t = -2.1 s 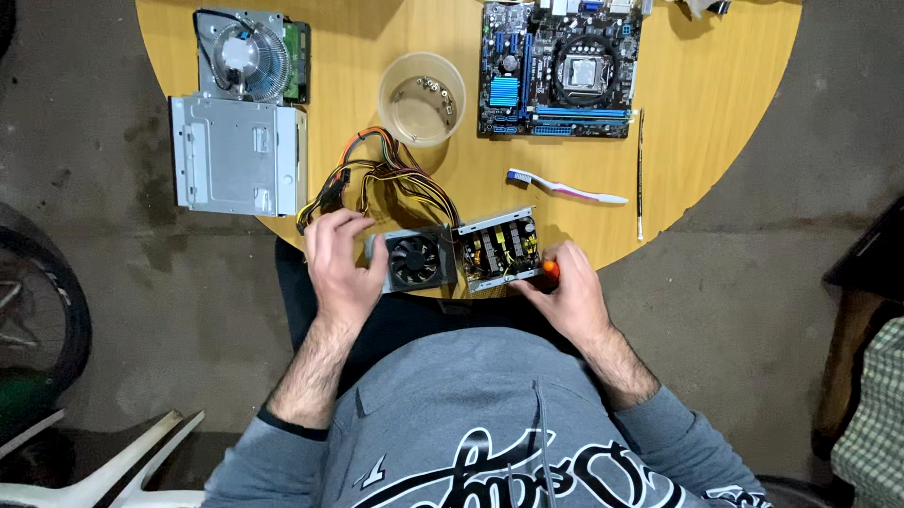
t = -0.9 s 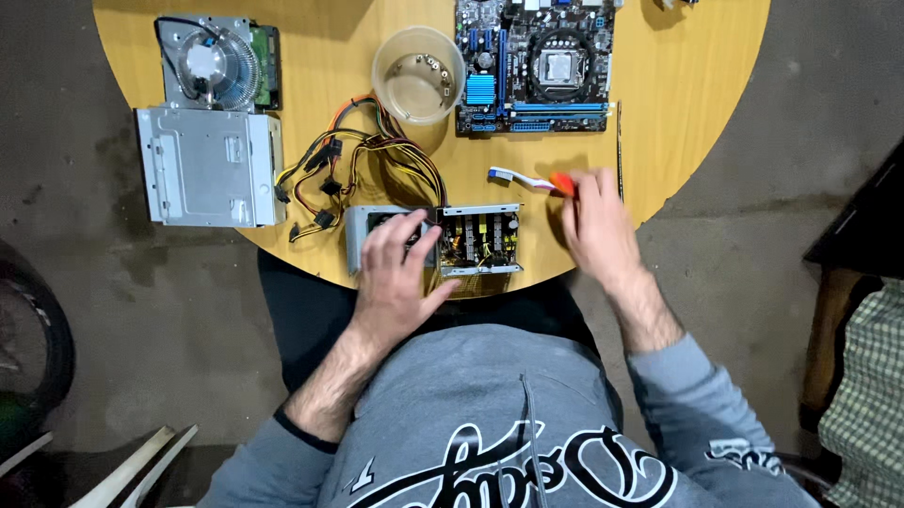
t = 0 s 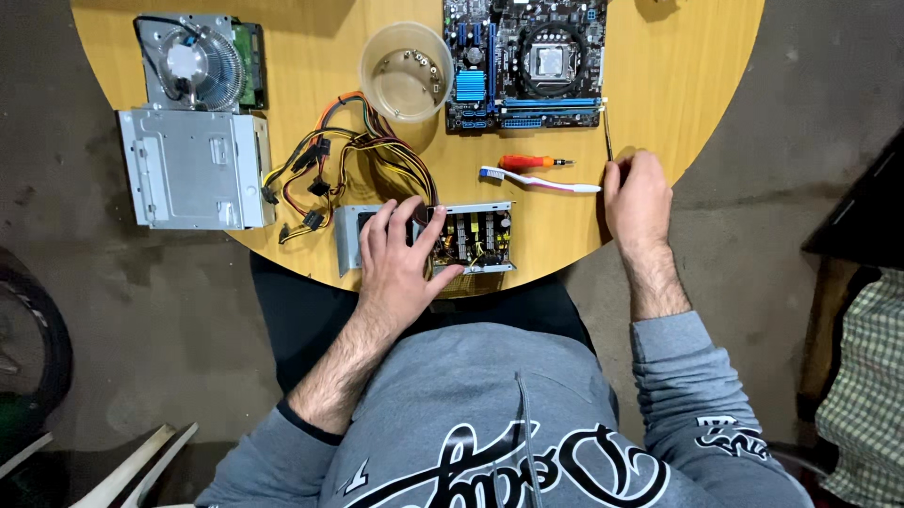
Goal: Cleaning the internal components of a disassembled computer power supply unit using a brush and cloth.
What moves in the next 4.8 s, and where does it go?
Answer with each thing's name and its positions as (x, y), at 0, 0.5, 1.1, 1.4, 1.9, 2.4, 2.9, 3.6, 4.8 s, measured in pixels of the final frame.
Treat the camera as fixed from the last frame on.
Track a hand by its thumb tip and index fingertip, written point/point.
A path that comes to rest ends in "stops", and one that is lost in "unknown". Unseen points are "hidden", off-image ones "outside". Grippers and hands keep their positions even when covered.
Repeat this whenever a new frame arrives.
white and pink toothbrush: (540, 182) (540, 182) (540, 182) (540, 182) (540, 182) (535, 181) (560, 211) (537, 225) (528, 243)
thin black paintbrush: (609, 148) (632, 138) (574, 237) (562, 237) (578, 201) (530, 144) stops
left hand: (460, 268)/(441, 210) (460, 267)/(442, 210) (480, 270)/(464, 203) (480, 269)/(464, 202) (480, 268)/(464, 203) stops
right hand: (609, 165)/(624, 167) (633, 164)/(640, 159) (526, 226)/(533, 229) (523, 222)/(537, 229) (549, 212)/(564, 190) (533, 183)/(542, 179) (557, 219)/(558, 209) (532, 228)/(531, 229) (525, 247)/(521, 239)

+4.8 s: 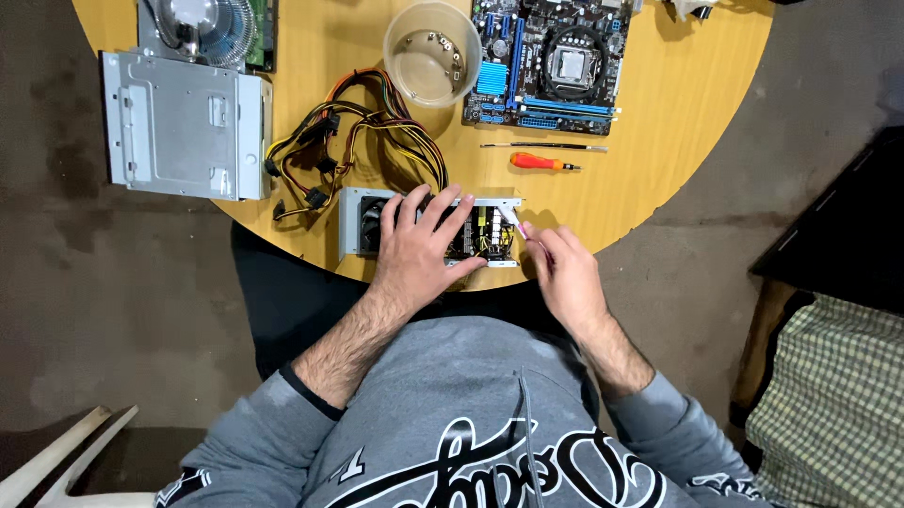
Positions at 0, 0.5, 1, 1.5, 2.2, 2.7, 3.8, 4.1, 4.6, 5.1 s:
white and pink toothbrush: (533, 243) (523, 255) (537, 271) (522, 235) (518, 257) (516, 240) (515, 234) (516, 252) (514, 238) (511, 246)
left hand: (479, 260)/(471, 199) (479, 262)/(470, 197) (480, 261)/(469, 196) (476, 266)/(452, 200) stops
right hand: (529, 247)/(525, 239) (523, 260)/(524, 260) (532, 276)/(534, 280) (515, 236)/(511, 231) (518, 260)/(523, 263) (521, 245)/(529, 247) (511, 241)/(516, 244) (514, 258)/(520, 260) (516, 244)/(516, 247) (509, 251)/(518, 254)

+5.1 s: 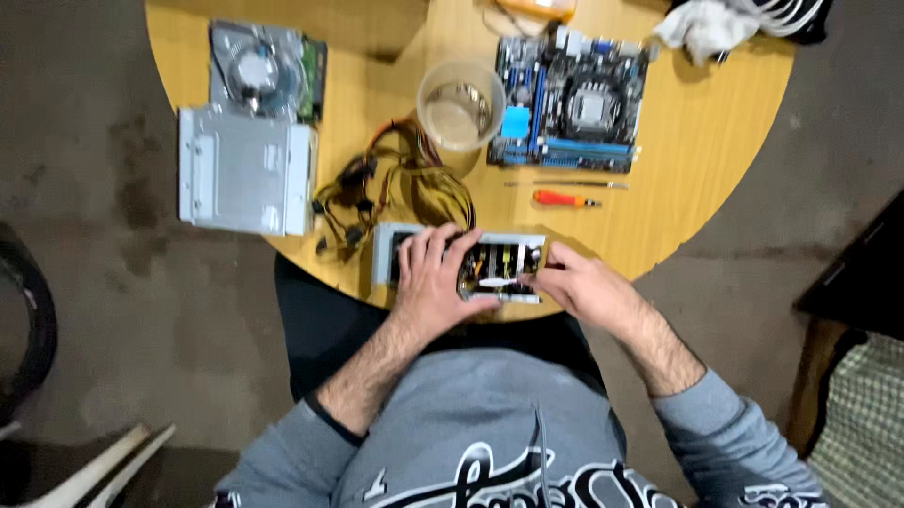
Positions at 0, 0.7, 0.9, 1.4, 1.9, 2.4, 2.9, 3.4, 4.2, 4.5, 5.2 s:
white and pink toothbrush: (533, 279) (535, 263) (537, 290) (557, 265) (588, 278) (566, 223) stops
thin black paintbrush: (566, 183) (566, 183) (566, 183) (566, 183) (566, 183) (566, 183) (566, 188) (605, 260) (474, 284) (454, 282) (457, 263)
left hand: (498, 306)/(476, 231) (495, 304)/(476, 233) (499, 309)/(478, 235) (506, 299)/(498, 235) (504, 303)/(497, 238) (453, 298)/(431, 285) (453, 323)/(436, 332) (396, 285)/(379, 262) (399, 285)/(371, 252) stops
right hand: (531, 285)/(540, 287) (536, 271)/(534, 271) (538, 293)/(541, 294) (561, 269)/(564, 271) (586, 289)/(582, 279) (575, 209)/(576, 204) (586, 192)/(598, 192) (545, 281)/(559, 272) (444, 282)/(455, 274) (431, 281)/(440, 276) (429, 266)/(441, 263)

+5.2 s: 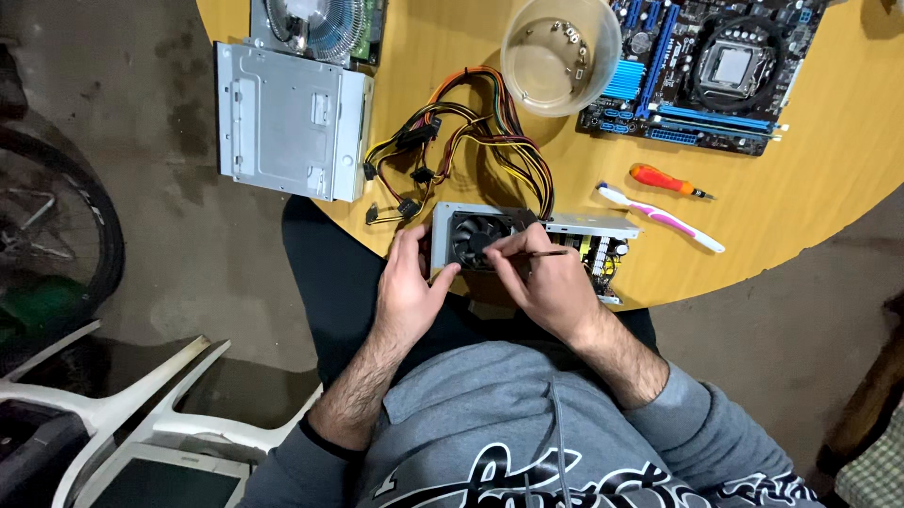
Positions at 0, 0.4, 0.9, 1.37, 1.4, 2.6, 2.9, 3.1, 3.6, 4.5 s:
thin black paintbrush: (525, 254) (513, 255) (518, 257) (523, 259) (523, 259) (722, 256) (777, 181) outside outside (730, 309)
white cleaning cloth: outside outside outside outside outside outside outside outside (803, 26) (584, 284)
left hand: (454, 264)/(423, 226) (453, 264)/(425, 224) (454, 266)/(427, 227) (455, 265)/(430, 225) (454, 266)/(430, 224) (649, 291)/(632, 293) (846, 197)/(804, 200) outside outside/(889, 24) (621, 342)/(609, 320)
right hand: (492, 254)/(507, 252) (480, 253)/(496, 252) (487, 254)/(503, 257) (487, 251)/(501, 258) (487, 251)/(501, 257) (699, 243)/(678, 245) (749, 199)/(744, 175) (889, 74)/(896, 33) outside (658, 352)/(683, 279)

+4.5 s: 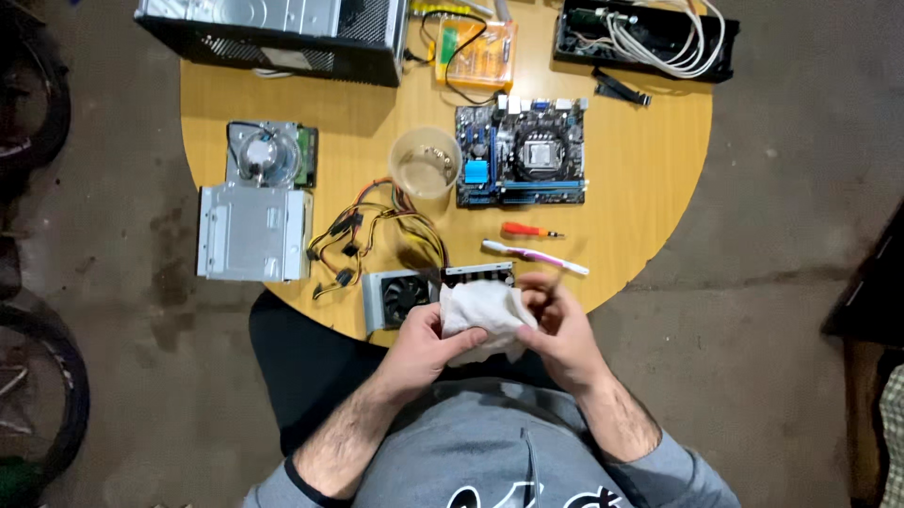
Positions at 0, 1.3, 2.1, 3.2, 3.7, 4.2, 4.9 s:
thin black paintbrush: (551, 289) (502, 315) (518, 299) (467, 354) (417, 393) (478, 318) (478, 317)
white cleaning cloth: (483, 316) (432, 296) (462, 352) (467, 355) (420, 349) (412, 347) (425, 345)
left hand: (492, 332)/(483, 320) (433, 327)/(412, 276) (444, 337)/(458, 338) (460, 369)/(459, 364) (426, 344)/(431, 322) (400, 343)/(401, 334) (419, 343)/(423, 339)
right hand: (513, 329)/(525, 281) (453, 341)/(456, 320) (465, 357)/(473, 323) (473, 356)/(477, 349) (430, 387)/(417, 356) (448, 322)/(441, 318) (445, 326)/(454, 323)

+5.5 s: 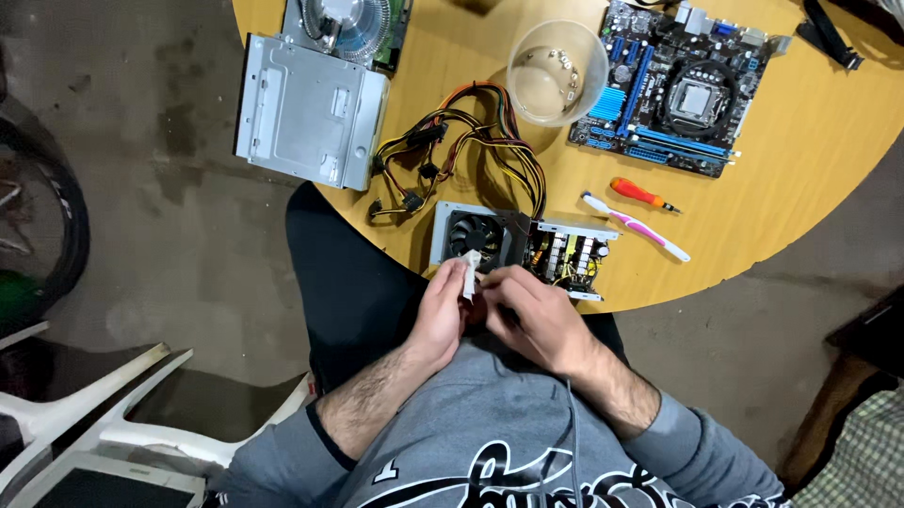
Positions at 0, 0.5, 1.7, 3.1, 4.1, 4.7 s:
thin black paintbrush: (497, 286) (501, 280) (510, 275) (500, 257) (523, 257) (517, 234)
white cleaning cloth: (470, 274) (460, 246) (451, 235) (450, 239) (468, 252) (460, 228)
left hand: (464, 265)/(474, 264) (491, 312)/(480, 323) (486, 321)/(472, 280) (486, 321)/(464, 298) (491, 319)/(469, 296) (491, 321)/(472, 288)
right hand: (486, 300)/(487, 302) (483, 273)/(492, 278) (476, 259)/(491, 263) (478, 253)/(490, 255) (496, 261)/(506, 259) (484, 231)/(499, 232)

